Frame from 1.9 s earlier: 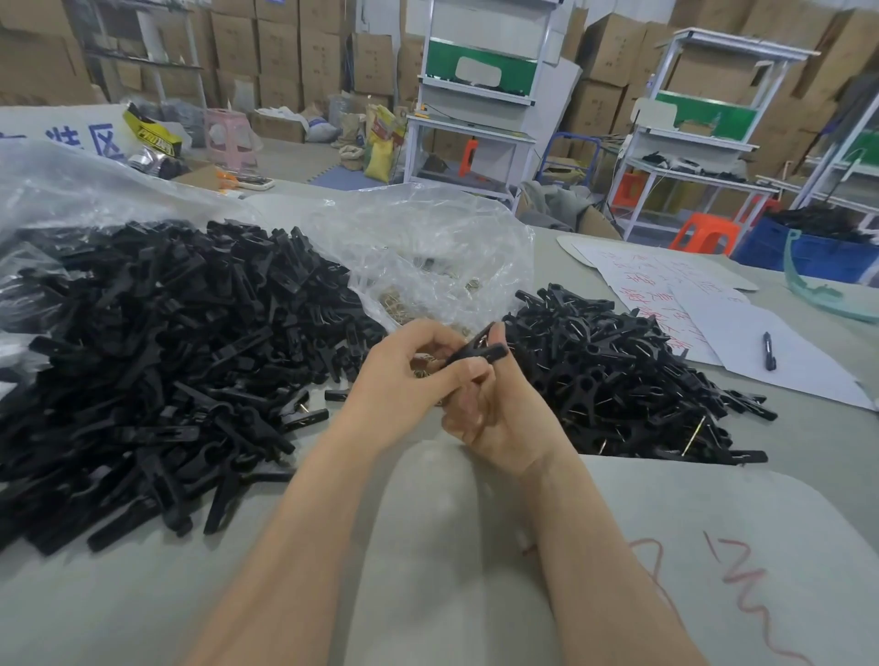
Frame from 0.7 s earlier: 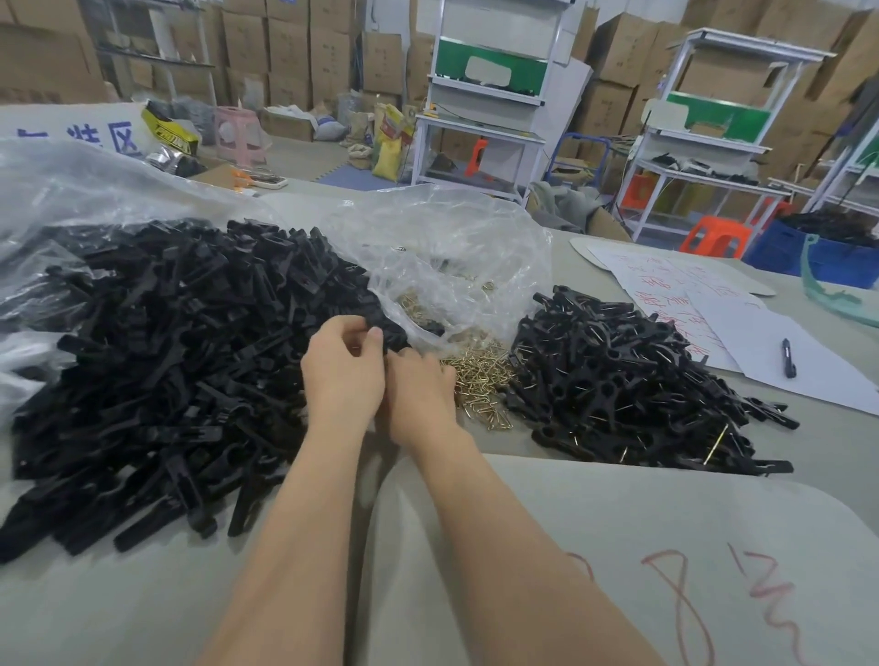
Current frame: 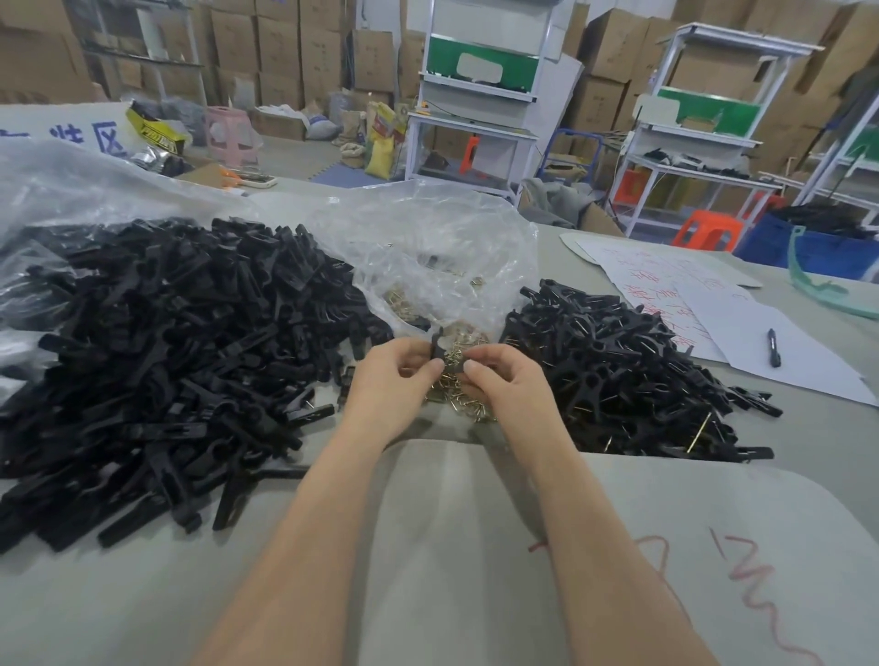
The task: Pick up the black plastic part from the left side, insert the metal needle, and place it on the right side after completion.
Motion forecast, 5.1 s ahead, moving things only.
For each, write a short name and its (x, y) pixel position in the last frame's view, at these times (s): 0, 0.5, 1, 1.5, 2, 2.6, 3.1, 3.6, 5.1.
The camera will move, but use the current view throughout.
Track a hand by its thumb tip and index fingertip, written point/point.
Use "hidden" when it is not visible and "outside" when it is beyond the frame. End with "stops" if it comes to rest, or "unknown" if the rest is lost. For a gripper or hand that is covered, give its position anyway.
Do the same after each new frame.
black plastic clip: (448, 353) (453, 355) (453, 353) (454, 350) (450, 351) (452, 337) (411, 317) (415, 321) (483, 354)
brass wire spring: hidden hidden hidden hidden hidden hidden hidden (474, 365) (495, 341)
left hand: (442, 359)/(445, 349) (446, 364)/(451, 357) (449, 365)/(457, 357) (452, 364)/(460, 355) (455, 362)/(451, 329) (441, 331)/(439, 332) (402, 322)/(410, 323) (413, 330)/(423, 332) (483, 370)/(484, 351)
right hand: (464, 367)/(460, 358) (458, 361)/(459, 332) (461, 356)/(465, 338) (463, 353)/(468, 342) (462, 353)/(461, 348) (499, 340)/(490, 352) (444, 387)/(444, 384) (480, 358)/(471, 351) (497, 338)/(473, 351)

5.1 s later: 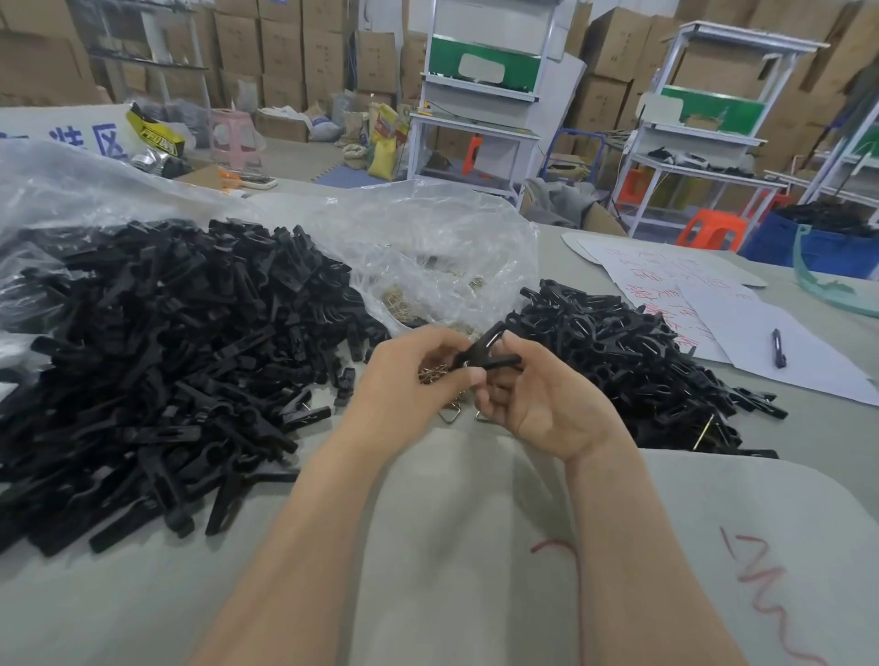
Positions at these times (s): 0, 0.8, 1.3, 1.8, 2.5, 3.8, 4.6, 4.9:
black plastic clip: (481, 356) (480, 363) (474, 358) (607, 266) hidden hidden hidden hidden
black plastic clip: hidden hidden hidden hidden (439, 348) (443, 347) (456, 345) (400, 300)
left hand: (480, 372)/(481, 352) (485, 380)/(472, 365) (481, 375)/(482, 354) (361, 362)/(334, 337) (444, 374)/(460, 352) (445, 358)/(447, 351) (452, 345)/(452, 336) (391, 311)/(405, 306)
right hand: (495, 339)/(471, 352) (478, 344)/(446, 370) (484, 331)/(444, 372) (580, 279)/(644, 242) (439, 353)/(446, 330) (458, 354)/(454, 339) (481, 331)/(473, 343) (436, 413)/(452, 400)

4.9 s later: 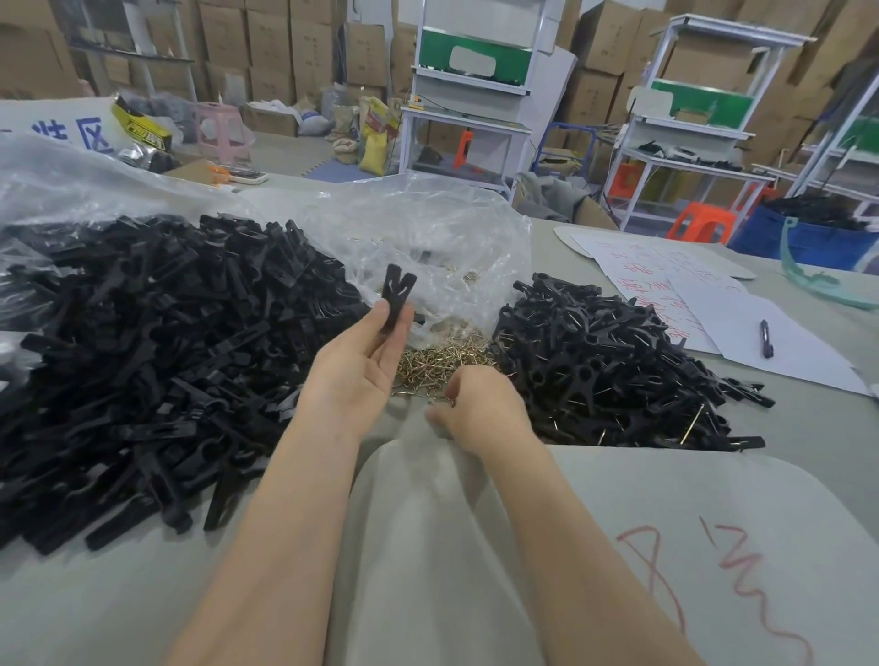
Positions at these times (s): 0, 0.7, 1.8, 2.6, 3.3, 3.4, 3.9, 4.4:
black plastic clip: (396, 295) (388, 309) (462, 362) (491, 365) (485, 373) (484, 372) (449, 382) hidden
left hand: (387, 306)/(401, 302) (388, 316)/(399, 317) (453, 373)/(459, 359) (494, 381)/(481, 369) (497, 387)/(495, 366) (497, 387)/(497, 368) (473, 391)/(450, 380) (355, 371)/(335, 349)
right hand: (432, 407)/(448, 395) (451, 405)/(449, 401) (487, 343)/(483, 353) (493, 334)/(446, 383) (475, 347)/(460, 379) (479, 350)/(458, 377) (444, 359)/(459, 393) (435, 309)/(442, 274)

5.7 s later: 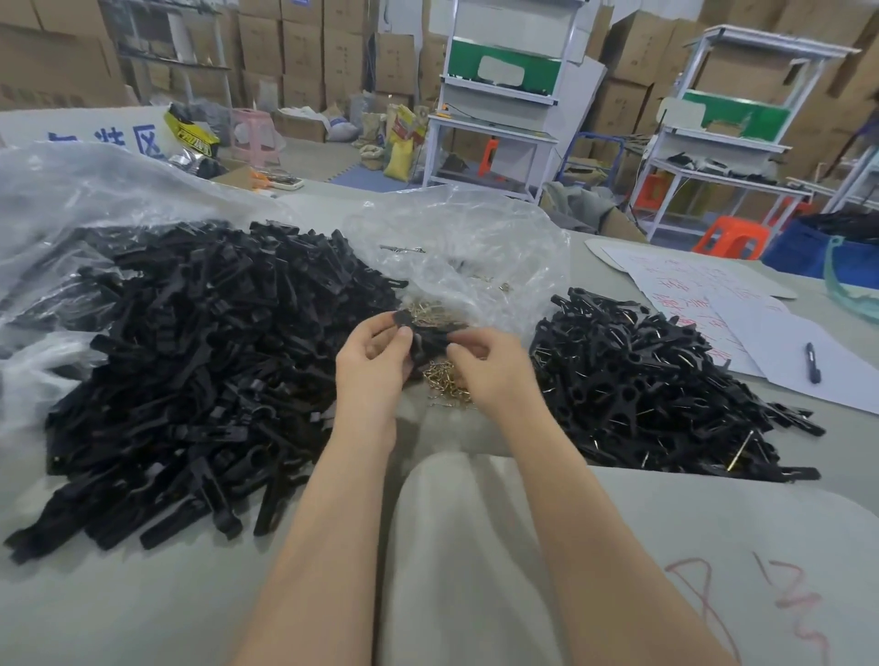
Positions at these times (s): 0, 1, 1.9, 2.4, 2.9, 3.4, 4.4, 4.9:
black plastic clip: (424, 338) (407, 346) (463, 341) (466, 341) (464, 341) (471, 344) (417, 324) (443, 335)
left hand: (404, 331)/(401, 313) (391, 336)/(396, 327) (449, 338)/(454, 333) (455, 352)/(454, 342) (458, 349)/(453, 340) (465, 349)/(461, 343) (416, 319)/(429, 337) (447, 338)/(442, 338)
right hand: (450, 346)/(447, 334) (461, 360)/(461, 358) (464, 356)/(468, 348) (472, 360)/(468, 345) (469, 358)/(471, 342) (473, 357)/(472, 338) (460, 390)/(461, 385) (514, 359)/(511, 357)

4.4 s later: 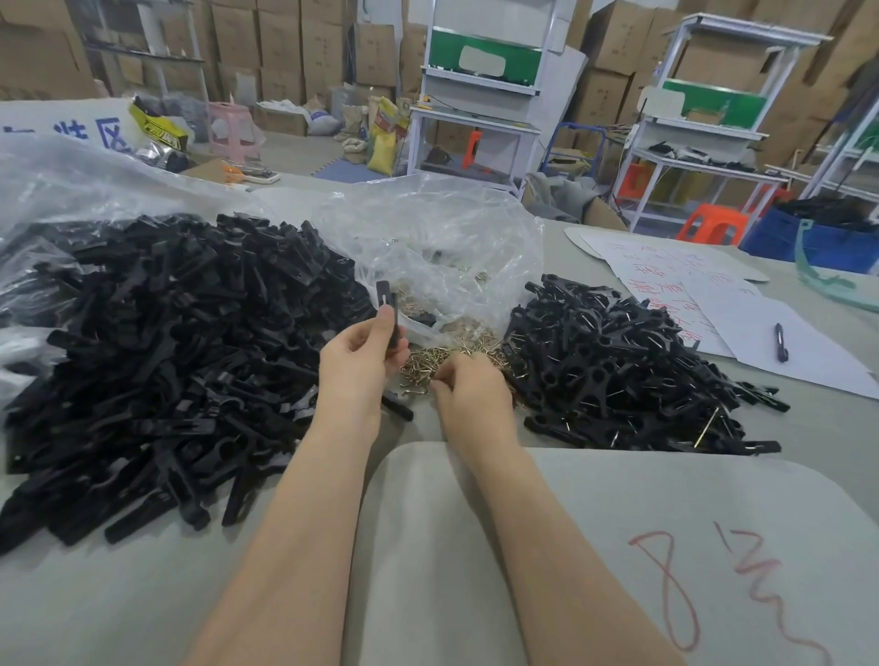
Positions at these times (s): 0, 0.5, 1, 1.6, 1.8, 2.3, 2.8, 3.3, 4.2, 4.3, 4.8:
black plastic clip: (389, 312) (416, 323) (415, 322) (436, 342) (447, 356) (421, 340) (439, 349) (460, 353) (466, 360) stops
brass wire spring: hidden (477, 360) (467, 349) (494, 349) (492, 345) (471, 339) (473, 338) (477, 350) stops
left hand: (387, 307)/(400, 325) (420, 326)/(415, 326) (418, 327)/(416, 329) (443, 355)/(436, 346) (448, 370)/(449, 356) (425, 350)/(419, 342) (435, 361)/(436, 343) (451, 369)/(462, 348) (460, 376)/(465, 358) (460, 373)/(467, 355) (462, 369)/(467, 352)
right hand: (435, 377)/(437, 373) (488, 345)/(484, 343) (471, 351)/(457, 334) (505, 341)/(499, 337) (495, 327)/(496, 331) (477, 332)/(476, 338) (479, 329)/(479, 334) (481, 337)/(482, 343) (483, 341)/(487, 352) (485, 340)/(489, 352) (487, 334)/(489, 345)

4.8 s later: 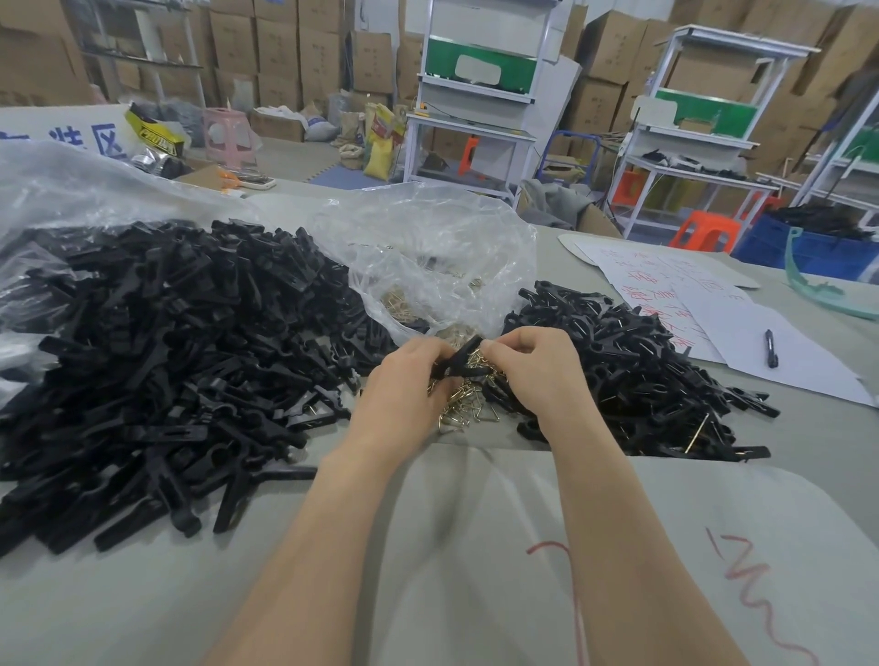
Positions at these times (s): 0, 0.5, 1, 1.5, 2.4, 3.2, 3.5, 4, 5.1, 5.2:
black plastic clip: (461, 361) (476, 363) (482, 387) (465, 375) (487, 383) (486, 393) (486, 393) (494, 366) (426, 357) (428, 360)
black plastic clip: hidden hidden hidden hidden hidden (508, 344) (522, 324) hidden hidden hidden
left hand: (455, 375)/(460, 358) (473, 381)/(477, 359) (491, 399)/(493, 373) (472, 386)/(476, 354) (410, 341)/(418, 331) (419, 346)/(429, 343) (423, 347)/(432, 344) (424, 348)/(433, 346) (415, 337)/(398, 320) (421, 344)/(406, 326)
right hand: (480, 340)/(482, 352) (479, 342)/(478, 360) (482, 368)/(454, 388) (459, 353)/(455, 366) (499, 386)/(497, 368) (505, 346)/(499, 344) (521, 327)/(530, 308) (486, 367)/(492, 364) (481, 341)/(458, 339) (488, 342)/(468, 337)

